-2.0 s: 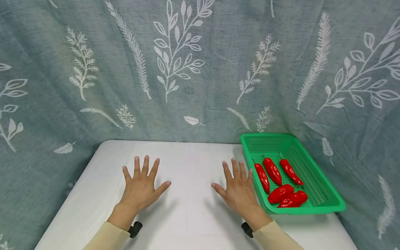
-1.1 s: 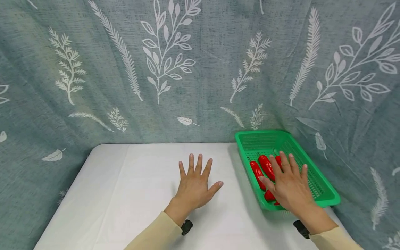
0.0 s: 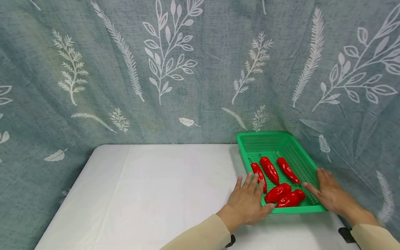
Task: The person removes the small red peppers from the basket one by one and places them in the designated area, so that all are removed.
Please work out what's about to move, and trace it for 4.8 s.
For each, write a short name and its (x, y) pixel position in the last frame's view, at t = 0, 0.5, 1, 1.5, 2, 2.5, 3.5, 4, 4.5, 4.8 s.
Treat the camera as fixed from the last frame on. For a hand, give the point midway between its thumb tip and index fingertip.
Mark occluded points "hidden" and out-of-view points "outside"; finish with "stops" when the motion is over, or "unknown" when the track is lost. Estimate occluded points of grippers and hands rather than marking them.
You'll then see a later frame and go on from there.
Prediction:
green plastic basket: (284, 172) (266, 173) (230, 172) (200, 174) stops
small red pepper: (288, 170) (275, 171) (241, 170) (215, 172) (215, 172) (217, 171) stops
small red pepper: (270, 170) (257, 170) (223, 170) (197, 171) (197, 171) (194, 160) stops
small red pepper: (259, 175) (244, 176) (208, 176) (179, 178) (179, 177) (180, 164) stops
left hand: (270, 189) (248, 183) (208, 185) (175, 188) (174, 188) (176, 184) (207, 141) (215, 151) (219, 156) (222, 159)
right hand: (313, 172) (298, 176) (260, 178) (232, 183) (233, 187) (233, 188) unknown

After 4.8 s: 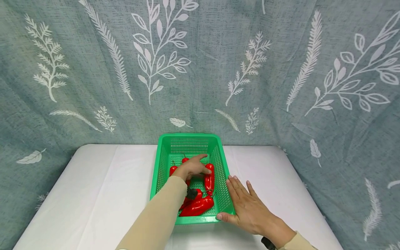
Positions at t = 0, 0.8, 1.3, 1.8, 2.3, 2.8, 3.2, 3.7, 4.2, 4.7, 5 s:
small red pepper: (210, 178) (210, 177) (212, 178) (211, 172) (214, 173) (208, 166) (197, 159) (179, 157) (153, 156) (137, 166) (138, 173)
left hand: (214, 162) (213, 164) (216, 166) (215, 161) (221, 162) (214, 155) (204, 148) (185, 146) (160, 144) (146, 154) (148, 161)

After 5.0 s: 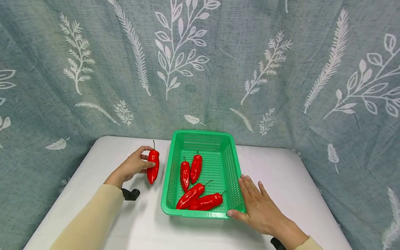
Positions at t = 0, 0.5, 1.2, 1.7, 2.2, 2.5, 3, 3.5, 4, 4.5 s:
left hand: (162, 156) (163, 159) (162, 162) (162, 162) (162, 163) (162, 162) (160, 160) (163, 149) (189, 139) (207, 141)

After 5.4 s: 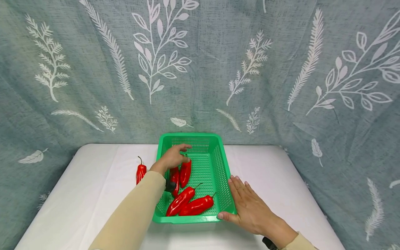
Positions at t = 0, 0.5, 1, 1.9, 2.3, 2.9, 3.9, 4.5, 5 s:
small red pepper: (186, 173) (186, 173) (191, 175) (197, 170) (193, 166) (186, 158) (137, 161) (120, 169) (121, 175)
left hand: (196, 152) (197, 156) (204, 166) (208, 160) (201, 156) (193, 148) (148, 150) (132, 157) (133, 163)

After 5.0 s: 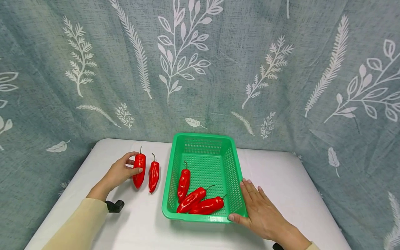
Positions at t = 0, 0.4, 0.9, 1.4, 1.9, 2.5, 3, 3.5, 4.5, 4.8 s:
small red pepper: (139, 170) (141, 174) (143, 176) stops
small red pepper: (184, 184) (184, 184) (184, 184) (184, 184) (184, 184) (184, 184) (184, 184) (184, 184) (190, 191) (193, 190)
left hand: (148, 160) (149, 164) (151, 165) (151, 166) (149, 166) (154, 155) (188, 153) (204, 161) (209, 176) (207, 182)

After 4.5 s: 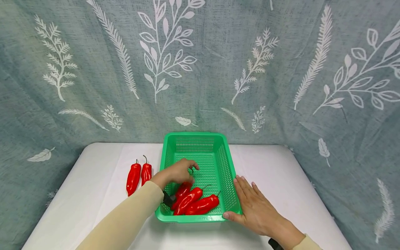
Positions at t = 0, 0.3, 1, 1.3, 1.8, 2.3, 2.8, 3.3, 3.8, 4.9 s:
small red pepper: (182, 191) (186, 190) (190, 186) (191, 181) (188, 173) (177, 166) (165, 160) (143, 155) (123, 161) (119, 175)
left hand: (202, 174) (200, 181) (202, 179) (202, 175) (198, 164) (185, 156) (171, 149) (149, 145) (131, 149) (127, 163)

